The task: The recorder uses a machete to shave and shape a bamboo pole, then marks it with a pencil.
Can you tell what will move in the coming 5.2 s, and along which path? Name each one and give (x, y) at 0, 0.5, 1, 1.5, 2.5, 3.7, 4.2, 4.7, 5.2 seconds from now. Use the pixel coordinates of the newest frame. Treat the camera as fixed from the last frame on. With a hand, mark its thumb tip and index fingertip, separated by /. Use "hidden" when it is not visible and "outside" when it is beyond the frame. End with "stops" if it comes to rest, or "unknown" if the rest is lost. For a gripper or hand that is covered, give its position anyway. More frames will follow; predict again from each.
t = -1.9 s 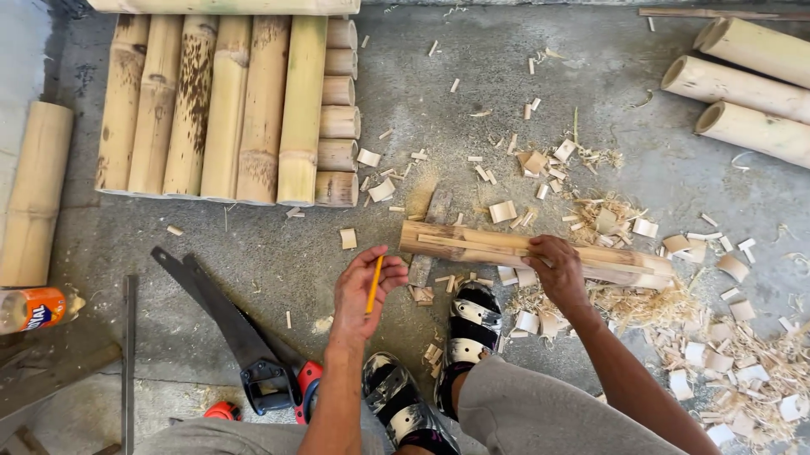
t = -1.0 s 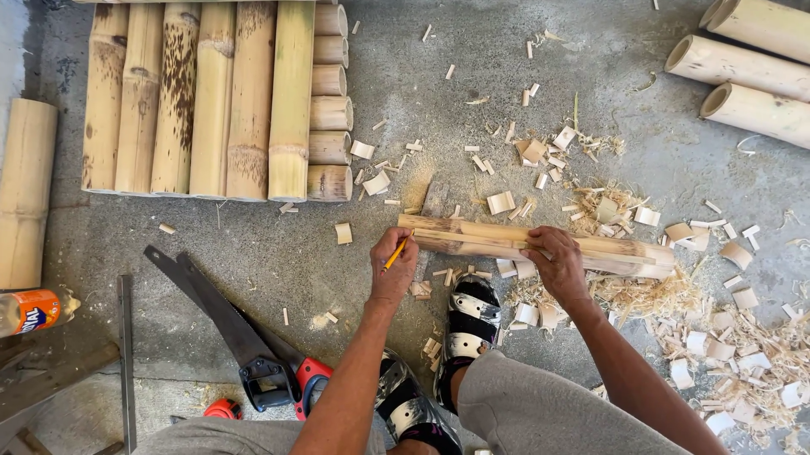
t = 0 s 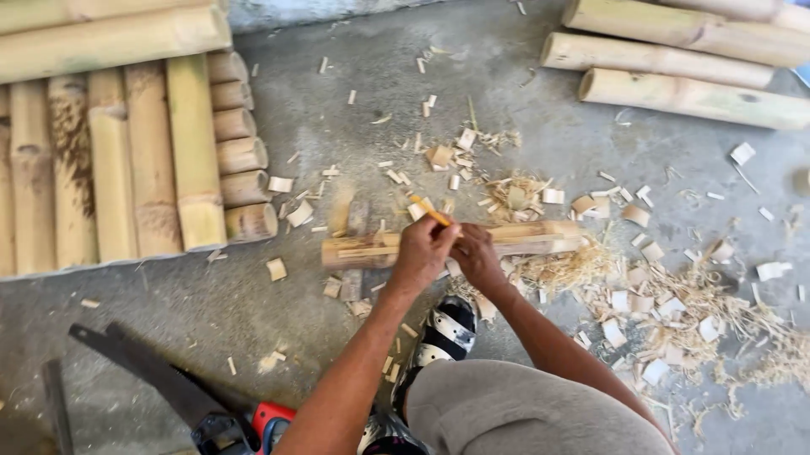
thick bamboo pole with shaved ends: (453, 245) (446, 240) (444, 244) (443, 243) (449, 250) (482, 302) (497, 318) stops
yellow pencil: (433, 214) (591, 196) (582, 199) (584, 192) (227, 426) (340, 323) (325, 324) (335, 312) (335, 309)
thin bamboo strip: (437, 244) (430, 244) (432, 245) (432, 245) (177, 389) (217, 357) stops
left hand: (454, 228)/(453, 226) (585, 218)/(579, 218) (573, 220)/(570, 222) (571, 203)/(567, 205) (220, 410)/(219, 416) (348, 311)/(348, 300) (339, 314)/(345, 309) (355, 309)/(356, 309) (363, 310)/(363, 309)
right hand: (445, 248)/(448, 241) (443, 248)/(450, 242) (441, 248)/(447, 242) (441, 249)/(446, 244) (417, 275)/(410, 237) (448, 323)/(444, 291) (451, 340)/(444, 310) (449, 336)/(443, 304) (447, 338)/(441, 303)

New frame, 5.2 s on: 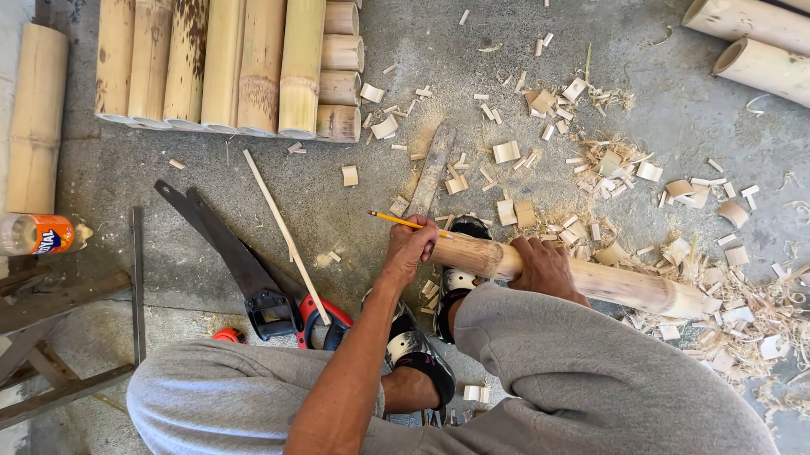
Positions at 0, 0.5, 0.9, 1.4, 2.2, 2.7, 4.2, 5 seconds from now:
thick bamboo pole with shaved ends: (570, 274) (570, 276) (573, 271) (575, 273) (562, 272) (564, 265) (558, 264) (550, 276)
yellow pencil: (409, 224) (410, 224) (408, 231) (402, 233) (404, 224) (399, 248) (389, 241) (395, 223)
left hand: (436, 232)/(435, 232) (437, 233)/(436, 232) (436, 239)/(433, 241) (431, 234)/(428, 232) (431, 232)/(429, 231) (425, 253)/(424, 255) (416, 241)/(414, 240) (420, 229)/(420, 230)

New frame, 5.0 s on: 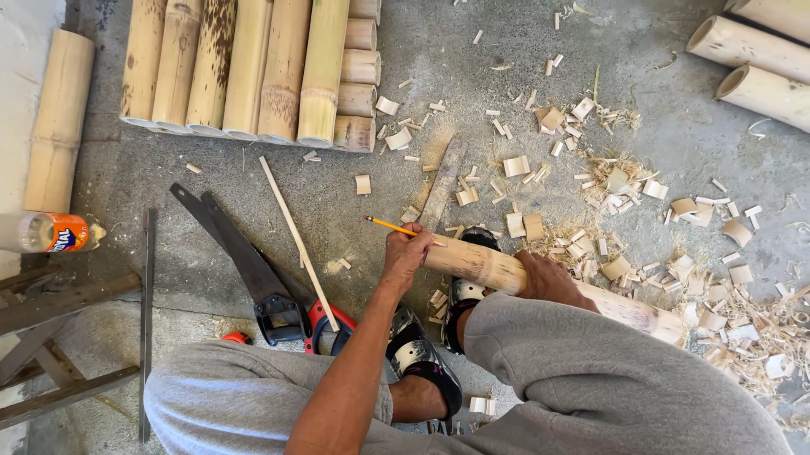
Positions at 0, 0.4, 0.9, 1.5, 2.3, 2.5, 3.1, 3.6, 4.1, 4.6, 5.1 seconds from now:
thick bamboo pole with shaved ends: (557, 288) (560, 286) (561, 283) (561, 281) (559, 279) (558, 278) (558, 279) (560, 278) (560, 278) (561, 278) (585, 267)
yellow pencil: (405, 230) (403, 251) (403, 230) (404, 233) (403, 229) (403, 230) (400, 239) (396, 246) (400, 237) (403, 249) (352, 255)
left hand: (429, 237)/(429, 238) (427, 257)/(426, 258) (431, 235)/(429, 236) (431, 239)/(430, 242) (430, 233)/(430, 234) (430, 235)/(430, 237) (430, 244)/(430, 245) (429, 249)/(427, 248) (430, 244)/(430, 243) (429, 257)/(430, 257) (383, 245)/(385, 242)
right hand: (505, 296)/(515, 268) (509, 293)/(518, 249) (498, 296)/(516, 256) (504, 292)/(514, 257) (501, 289)/(508, 254) (500, 289)/(508, 255) (505, 289)/(507, 253) (504, 288)/(508, 253) (503, 290)/(508, 253) (508, 289)/(510, 253) (567, 283)/(573, 250)

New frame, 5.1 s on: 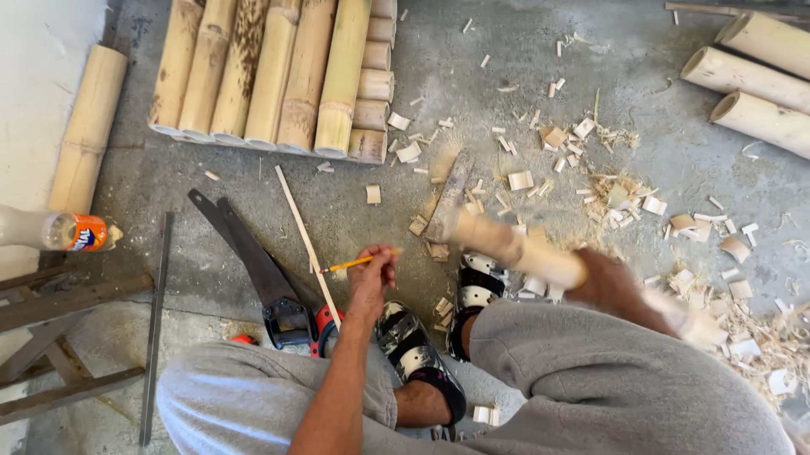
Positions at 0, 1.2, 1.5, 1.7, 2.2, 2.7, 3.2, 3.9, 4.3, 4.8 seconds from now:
thick bamboo pole with shaved ends: (586, 276) (584, 293) (581, 292) (584, 291) (581, 295) (581, 296) (584, 291) (573, 294) stops
yellow pencil: (358, 262) (433, 257) (410, 250) (425, 243) (431, 236) (436, 236) (429, 249) (420, 241) stops
left hand: (388, 252)/(390, 249) (451, 246)/(448, 238) (428, 240)/(435, 236) (444, 245)/(445, 242) (453, 241)/(452, 240) (457, 239)/(456, 241) (451, 253)/(451, 256) (445, 247)/(443, 248) stops
right hand: (568, 291)/(574, 258) (531, 286)/(540, 260) (526, 297)/(528, 268) (531, 293)/(531, 267) (530, 296)/(528, 270) (530, 297)/(529, 271) (533, 296)/(527, 264) (502, 305)/(513, 268) (519, 299)/(512, 265) (512, 297)/(514, 270)

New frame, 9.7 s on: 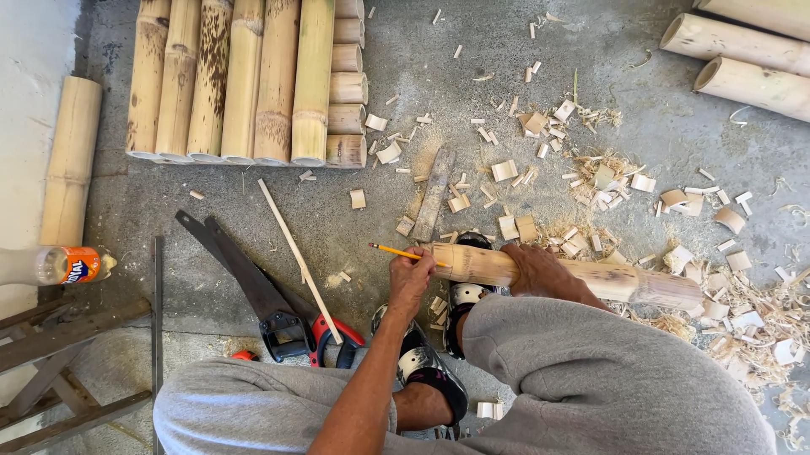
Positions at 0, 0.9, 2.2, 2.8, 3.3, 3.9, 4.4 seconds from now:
thick bamboo pole with shaved ends: (566, 277) (564, 282) (561, 245) (480, 158) (488, 161) (477, 183) (476, 217)
yellow pencil: (408, 254) (356, 264) (249, 243) (258, 301) (310, 320) (441, 322) (407, 342)
left hand: (433, 259)/(432, 258) (367, 259)/(369, 272) (274, 245)/(282, 258) (276, 303)/(292, 320) (327, 306)/(338, 294) (450, 297)/(443, 269) (425, 315)/(429, 290)
right hand: (515, 293)/(502, 255) (497, 294)/(503, 257) (550, 239)/(553, 231) (484, 169)/(490, 165) (483, 180)/(495, 180) (477, 218)/(464, 221) (502, 249)/(462, 256)

